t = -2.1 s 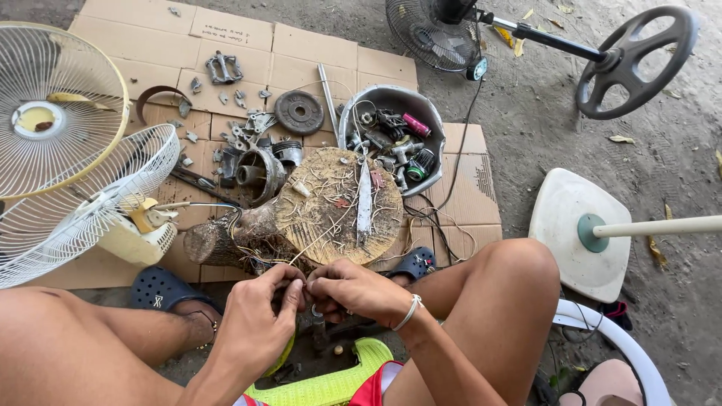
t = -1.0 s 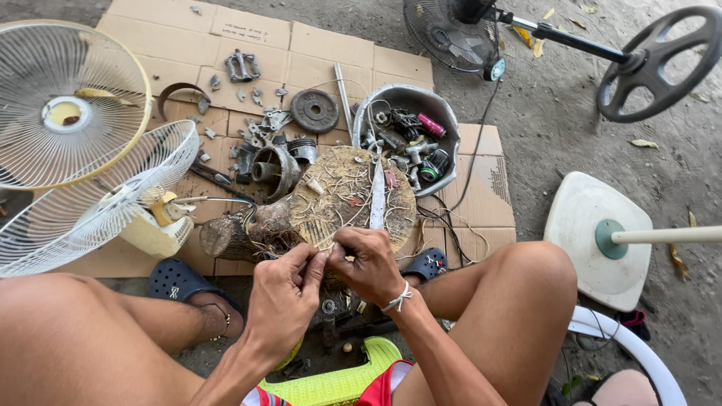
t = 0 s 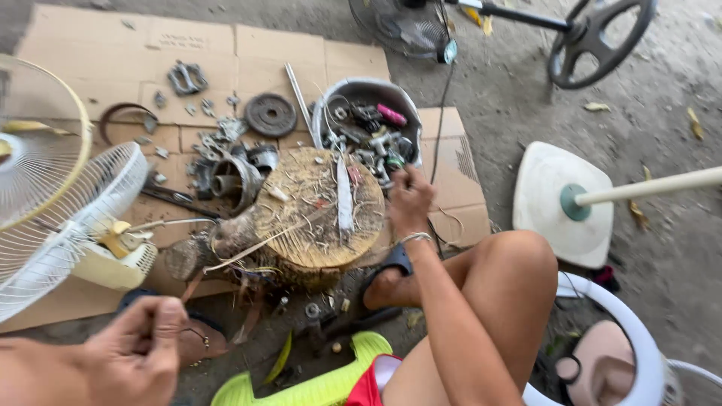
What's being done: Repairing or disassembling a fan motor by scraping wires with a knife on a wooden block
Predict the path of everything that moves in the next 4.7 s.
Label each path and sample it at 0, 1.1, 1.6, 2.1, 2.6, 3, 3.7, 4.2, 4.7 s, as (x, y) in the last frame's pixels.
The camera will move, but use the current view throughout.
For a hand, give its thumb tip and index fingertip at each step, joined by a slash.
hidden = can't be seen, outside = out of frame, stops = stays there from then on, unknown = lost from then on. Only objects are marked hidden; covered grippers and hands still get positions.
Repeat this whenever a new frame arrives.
cream insulated wire: (250, 249) (298, 268) (297, 264) (304, 253) (279, 258) (281, 258) (276, 251) (279, 249) (316, 273)
left hand: (185, 315)/(186, 320) (269, 269)/(268, 245) (279, 269)/(284, 265) (290, 281)/(292, 273) (279, 284)/(284, 278) (282, 290)/(284, 284) (285, 291)/(282, 290) (299, 289)/(303, 284) (286, 284)/(292, 280)
right hand: (405, 182)/(398, 192) (323, 276)/(309, 267) (313, 274)/(305, 264) (296, 269)/(318, 272) (294, 285)/(290, 287) (292, 287)/(293, 294) (296, 294)/(296, 293) (304, 286)/(310, 285) (353, 250)/(350, 268)

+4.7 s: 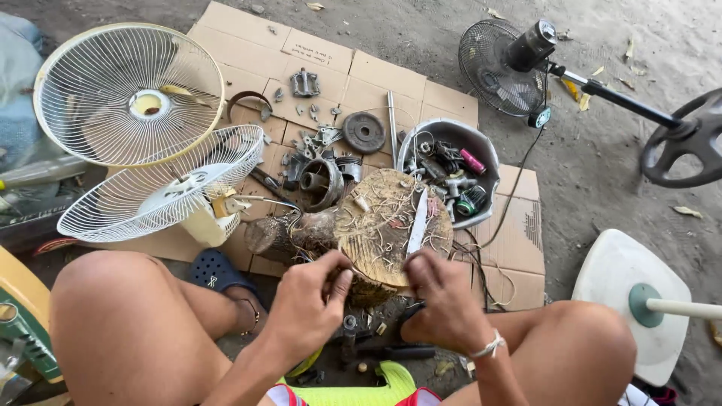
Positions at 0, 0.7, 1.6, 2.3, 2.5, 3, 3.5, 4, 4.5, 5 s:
cream insulated wire: (375, 279) (377, 228) (381, 213) (378, 214) (378, 220) (383, 234) (380, 217) (376, 224) (366, 214) (347, 208)
left hand: (348, 282)/(353, 279) (368, 231)/(369, 232) (373, 233)/(375, 239) (363, 231)/(357, 249) (369, 228)/(367, 244) (366, 239)/(370, 243) (370, 238)/(377, 237) (377, 249)/(373, 253) (374, 239)/(370, 249) (301, 215)/(297, 227)
right hand: (413, 265)/(404, 282) (376, 237)/(376, 240) (371, 235)/(385, 242) (409, 233)/(422, 195) (372, 240)/(369, 202) (395, 236)/(389, 225) (377, 235)/(379, 225) (376, 249)/(382, 269) (385, 229)/(391, 233) (529, 188)/(528, 191)

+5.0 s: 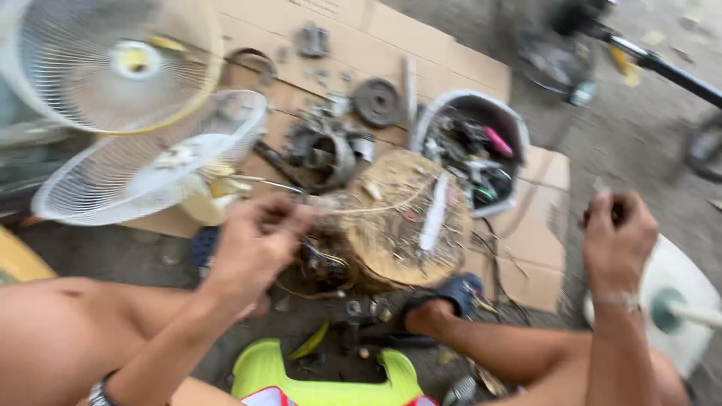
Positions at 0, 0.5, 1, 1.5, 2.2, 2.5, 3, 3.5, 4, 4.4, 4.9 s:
cream insulated wire: (359, 211) (395, 234) (392, 243) (384, 245) (399, 231) (397, 234) (393, 225) (386, 220) (389, 226) (383, 223) (339, 215)
left hand: (301, 219)/(297, 232) (382, 233)/(381, 244) (385, 243)/(382, 237) (377, 245)/(378, 245) (390, 235)/(396, 239) (391, 237)/(397, 244) (377, 237)/(386, 245) (372, 243)/(390, 237) (379, 255)/(387, 249) (380, 238)/(392, 240) (324, 240)/(336, 229)
right hand: (586, 186)/(584, 189) (418, 242)/(397, 215) (404, 254)/(393, 240) (394, 274)/(385, 239) (386, 244)/(398, 241) (395, 238)/(400, 241) (394, 238)/(393, 234) (389, 245)/(389, 234) (400, 265)/(404, 260) (396, 237)/(401, 249) (581, 200)/(580, 205)

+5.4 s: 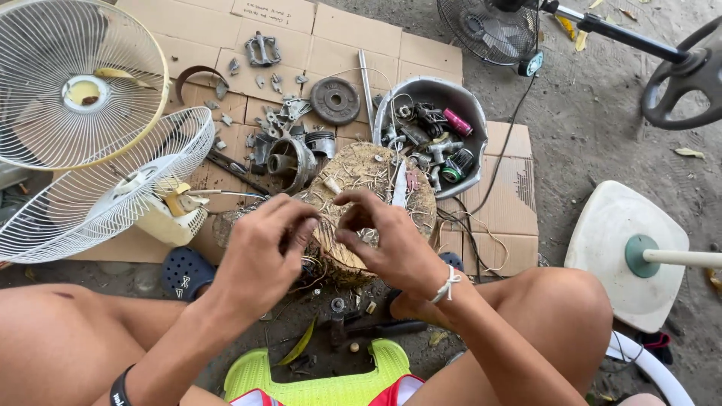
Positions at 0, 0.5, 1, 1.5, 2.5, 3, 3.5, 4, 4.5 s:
cream insulated wire: (327, 217) (345, 235) (343, 215) (327, 222) (337, 233) (338, 253) (336, 244) (338, 221) (339, 215)
left hand: (313, 222)/(321, 219) (328, 242)/(342, 245) (333, 242)/(341, 244) (327, 243)/(335, 245) (313, 238)/(325, 238) (320, 236)/(323, 243) (331, 240)/(334, 259) (333, 242)/(335, 254) (330, 264)/(337, 240)
right hand: (342, 238)/(335, 203) (356, 219)/(349, 216) (340, 241)/(343, 237) (340, 230)/(350, 245) (340, 237)/(347, 188) (351, 248)/(348, 268) (345, 238)/(340, 249) (342, 246)/(345, 260) (348, 262)/(356, 258)

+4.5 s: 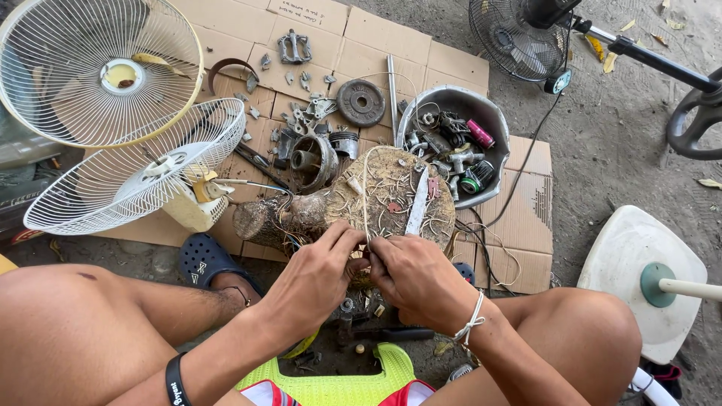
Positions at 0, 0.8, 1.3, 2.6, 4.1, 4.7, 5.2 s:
cream insulated wire: (365, 214) (370, 214) (370, 215) (351, 213) (372, 236) (376, 199) (385, 213)
left hand: (352, 261)/(362, 239) (353, 244)/(360, 242) (344, 248)/(358, 242) (345, 244)/(355, 244) (354, 245)/(361, 238) (342, 233)/(346, 233) (354, 243)/(359, 246)
right hand: (370, 261)/(378, 258) (365, 241)/(374, 251) (369, 242)/(372, 252) (368, 232)/(376, 245) (392, 243)/(379, 233) (412, 209)/(434, 196) (424, 229)/(432, 219)

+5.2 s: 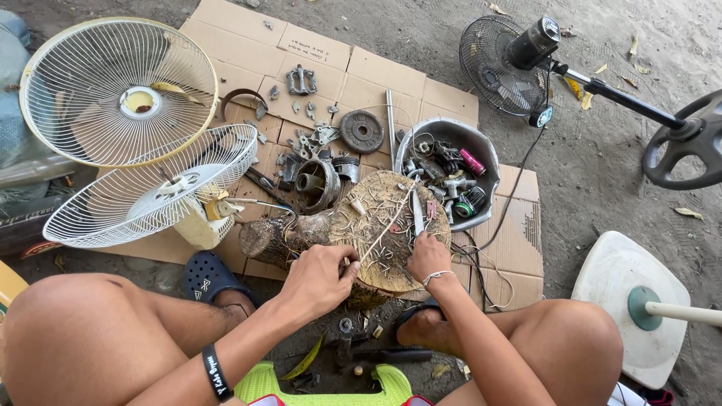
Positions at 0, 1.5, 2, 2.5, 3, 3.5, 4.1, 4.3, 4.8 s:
cream insulated wire: (380, 237) (364, 272) (372, 275) (370, 271) (371, 278) (371, 266) (359, 287) (359, 286) (355, 276)
steel knife: (419, 223) (337, 279) (351, 277) (345, 286) (346, 282) (353, 273) (367, 266) (370, 266) (362, 274)
left hand: (351, 265)/(356, 268) (335, 289)/(344, 297) (337, 296)/(341, 295) (333, 290)/(339, 296) (342, 294)/(334, 284) (338, 279)/(338, 276) (341, 285)/(345, 280) stops
right hand: (415, 255)/(423, 245) (358, 303)/(356, 284) (371, 293)/(371, 285) (364, 305)/(360, 284) (366, 300)/(365, 283) (366, 292)/(371, 281) (368, 284)/(378, 281) (370, 286)/(379, 281) (368, 293)/(378, 284)

